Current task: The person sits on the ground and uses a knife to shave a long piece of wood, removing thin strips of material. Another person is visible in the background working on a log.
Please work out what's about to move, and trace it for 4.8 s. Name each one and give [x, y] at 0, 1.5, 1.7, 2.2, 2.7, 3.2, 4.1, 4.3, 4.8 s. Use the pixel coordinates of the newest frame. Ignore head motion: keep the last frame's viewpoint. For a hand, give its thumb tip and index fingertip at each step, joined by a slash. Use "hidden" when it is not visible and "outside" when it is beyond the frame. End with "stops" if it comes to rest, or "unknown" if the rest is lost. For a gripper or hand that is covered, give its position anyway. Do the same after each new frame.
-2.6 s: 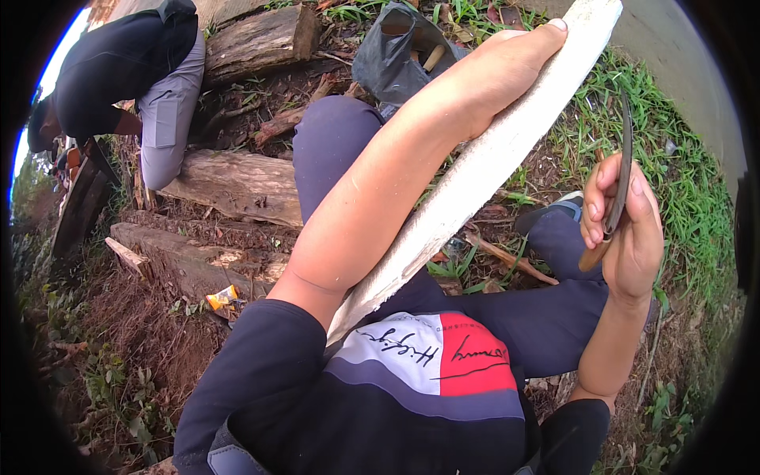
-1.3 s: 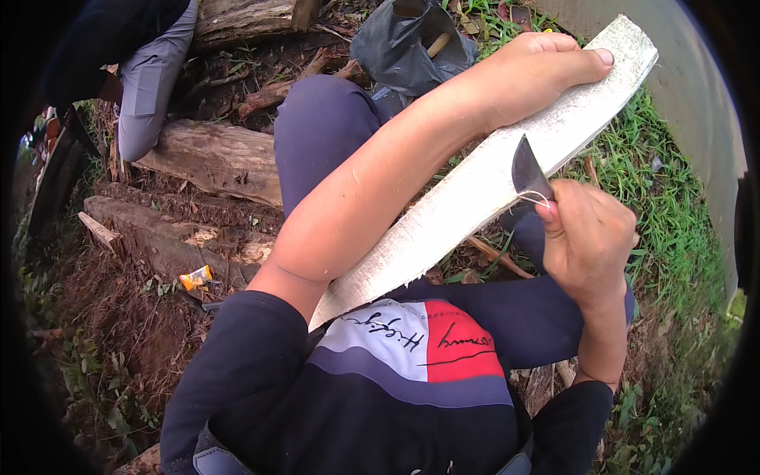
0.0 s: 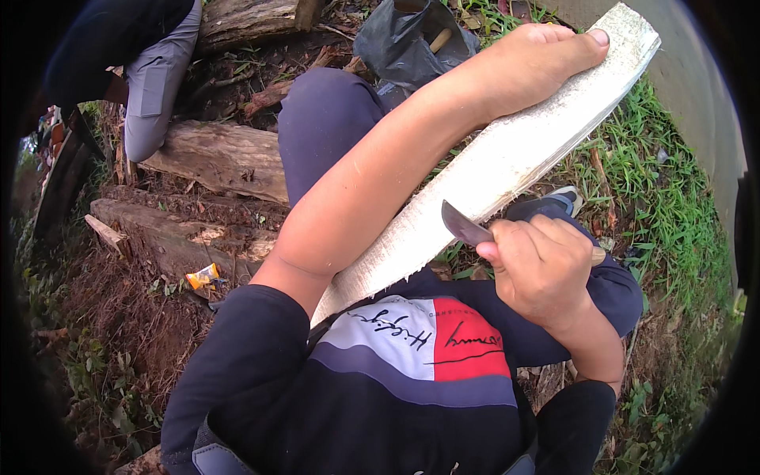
long pale wooden plank: [489, 176] [472, 183] [472, 181] [466, 181] [469, 179] [469, 186] stops
curved knife with wooden handle: [484, 237] [525, 204] [519, 207] [504, 221] [480, 224] [466, 239] [463, 245] [481, 235] [441, 262]
left hand: [607, 48]/[598, 90] [584, 14]/[592, 48] [585, 8]/[594, 43] outside/[592, 37] outside/[584, 32] [599, 31]/[583, 36] outside/[581, 26] outside/[585, 22] outside/[582, 17]
right hand: [480, 240]/[504, 237] [473, 232]/[501, 226] [495, 210]/[519, 210] [480, 222]/[504, 217] [468, 228]/[492, 218] [452, 243]/[475, 232] [443, 245]/[470, 239] [447, 241]/[476, 234] [423, 265]/[441, 242]

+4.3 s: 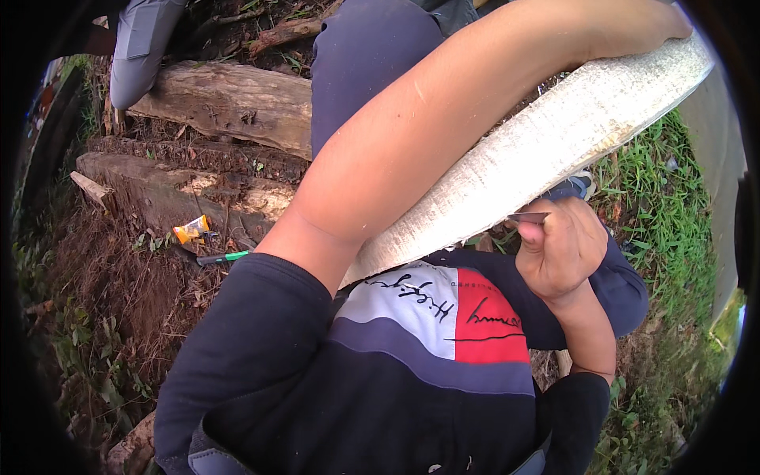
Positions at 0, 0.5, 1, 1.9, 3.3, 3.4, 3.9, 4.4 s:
long pale wooden plank: [522, 158] [519, 160] [518, 156] [545, 170] [563, 61] [562, 59] [566, 62] [541, 72]
curved knife with wooden handle: [537, 217] [490, 240] [453, 252] [645, 219] [683, 61] [680, 54] [673, 49] hidden
right hand: [502, 218]/[528, 214] [469, 241]/[491, 218] [433, 256]/[458, 239] [681, 185]/[651, 180] [682, 99]/[694, 69] [681, 94]/[691, 62] [679, 84]/[688, 60] unknown

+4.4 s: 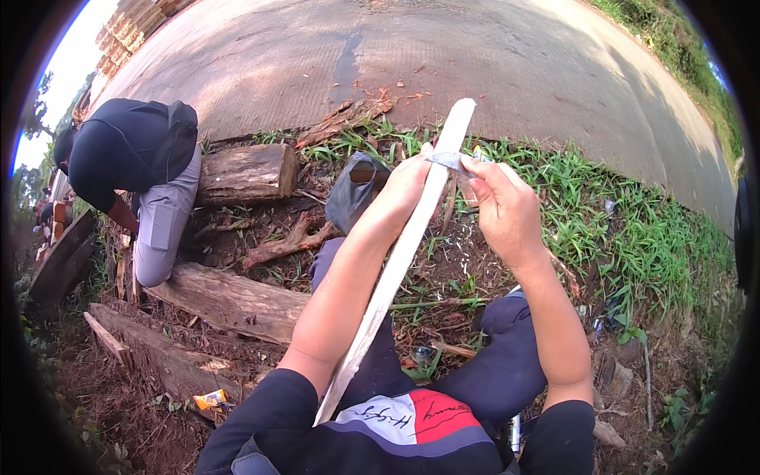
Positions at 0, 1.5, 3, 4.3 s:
long pale wooden plank: [400, 258] [393, 272] [390, 269] [401, 271]
curved knife with wooden handle: [457, 162] [482, 133] [428, 209] [446, 193]
left hand: [430, 146]/[451, 167] [422, 161]/[440, 189] [419, 155]/[440, 181] [432, 164]/[451, 192]
right hand: [476, 179]/[470, 159] [492, 153]/[488, 134] [447, 224]/[437, 205] [463, 212]/[454, 191]

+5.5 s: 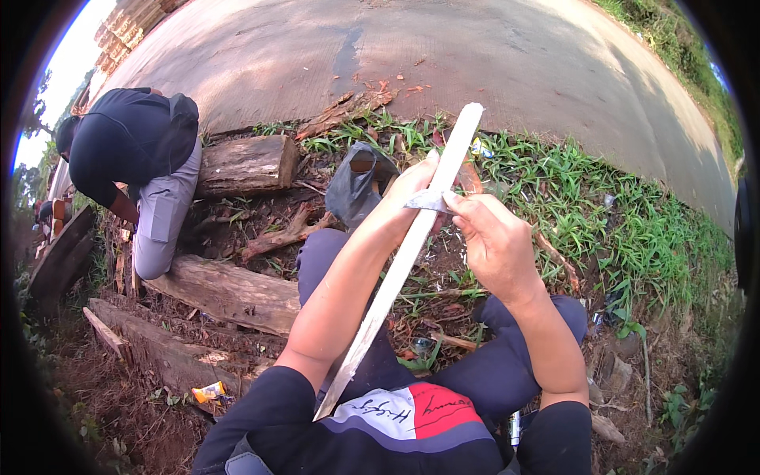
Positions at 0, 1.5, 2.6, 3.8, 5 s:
long pale wooden plank: [404, 261] [405, 265] [409, 273] [392, 247] [387, 255]
curved knife with wooden handle: [441, 203] [470, 173] [496, 126] [487, 118] [441, 169]
left hand: [436, 153]/[462, 182] [432, 162]/[459, 183] [440, 167]/[469, 191] [420, 162]/[437, 186] [423, 162]/[443, 191]
right hand: [459, 219]/[450, 199] [481, 189]/[478, 172] [502, 141]/[503, 128] [494, 139]/[498, 127] [460, 187]/[446, 167]

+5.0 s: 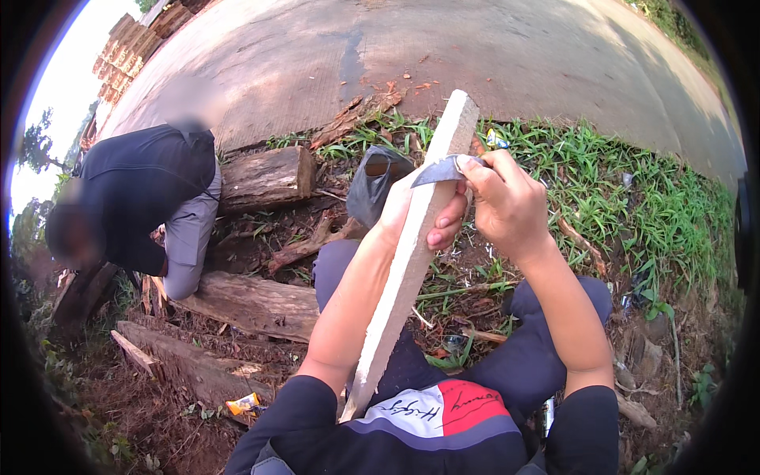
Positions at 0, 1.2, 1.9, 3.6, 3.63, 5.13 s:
long pale wooden plank: [411, 259] [451, 257] [458, 256] [465, 257] [465, 256] [449, 255]
curved knife with wooden handle: [456, 167] [471, 176] [489, 162] [490, 193] [492, 192] [450, 164]
left hand: [437, 161]/[460, 189] [455, 143]/[480, 160] [460, 147]/[478, 159] [477, 153]/[494, 168] [478, 152]/[494, 168] [441, 148]/[460, 163]
right hand: [477, 183]/[460, 165] [486, 182]/[478, 165] [501, 175]/[495, 157] [500, 202]/[496, 187] [504, 191]/[501, 177] [463, 181]/[460, 161]

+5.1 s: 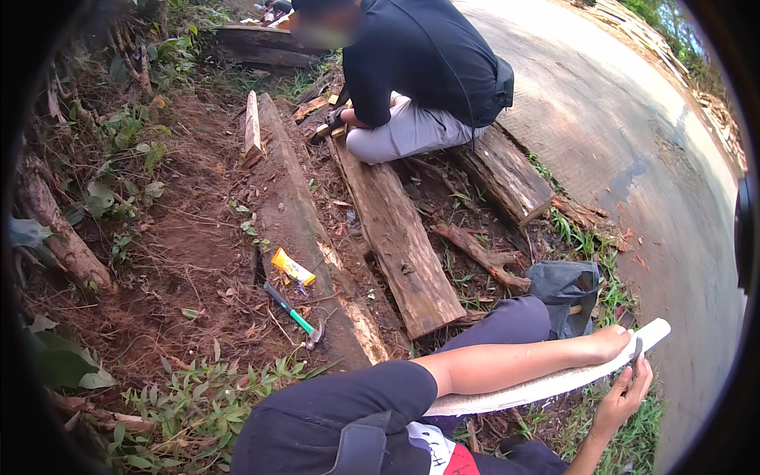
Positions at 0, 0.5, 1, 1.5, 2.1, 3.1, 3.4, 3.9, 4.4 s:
long pale wooden plank: [552, 385] [556, 391] [554, 395] [550, 399] [540, 392] [555, 381] [553, 379] [555, 380] [552, 406]
curved knife with wooden handle: [636, 354] [652, 358] [657, 366] [651, 366] [628, 376] [625, 377] [626, 381] [632, 372] [686, 376]
left hand: [631, 331]/[622, 349] [633, 344]/[624, 362] [632, 349]/[625, 366] [629, 352]/[619, 368] [628, 345]/[623, 367] [629, 342]/[620, 366] [629, 334]/[617, 360] [627, 338]/[617, 362] [626, 368]/[616, 386]
right hand: [631, 371]/[639, 358] [647, 371]/[653, 361] [651, 377]/[657, 367] [646, 380]/[652, 370] [628, 383]/[635, 377] [623, 388]/[632, 379] [618, 393]/[631, 381] [619, 399]/[633, 376] [671, 385]/[681, 374]

